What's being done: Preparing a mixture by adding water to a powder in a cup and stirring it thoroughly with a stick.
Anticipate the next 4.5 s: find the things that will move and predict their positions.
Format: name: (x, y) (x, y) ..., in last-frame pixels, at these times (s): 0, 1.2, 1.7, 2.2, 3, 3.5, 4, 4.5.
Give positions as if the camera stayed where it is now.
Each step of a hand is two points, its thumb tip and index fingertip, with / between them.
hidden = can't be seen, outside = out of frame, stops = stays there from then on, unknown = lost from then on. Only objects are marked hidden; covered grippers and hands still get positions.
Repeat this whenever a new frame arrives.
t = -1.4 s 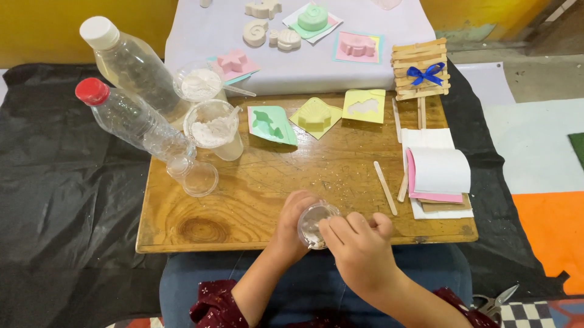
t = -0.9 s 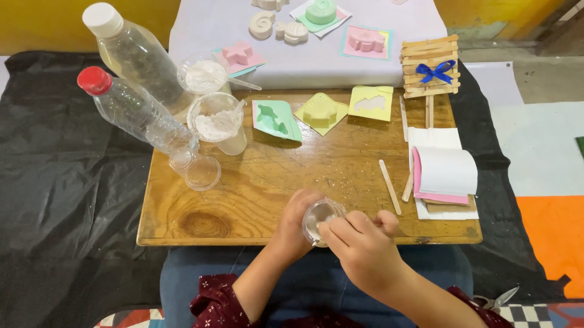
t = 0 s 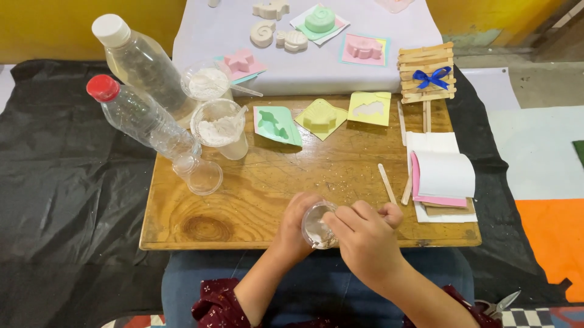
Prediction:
wooden stirring stick: (324, 221) (322, 222) (325, 219) (322, 212) (325, 220) (337, 223) (327, 205) hidden
left hand: (329, 216)/(323, 205) (328, 220)/(320, 199) (329, 218)/(321, 201) (329, 219)/(318, 198) (331, 223)/(318, 200) (332, 223)/(321, 199) (326, 220)/(313, 197) (330, 230)/(312, 210)
right hand: (354, 215)/(334, 224) (352, 220)/(333, 231) (353, 213)/(330, 218) (357, 211)/(331, 216) (366, 218)/(337, 227) (388, 230)/(353, 232) (349, 198)/(339, 210) (313, 186)/(309, 187)

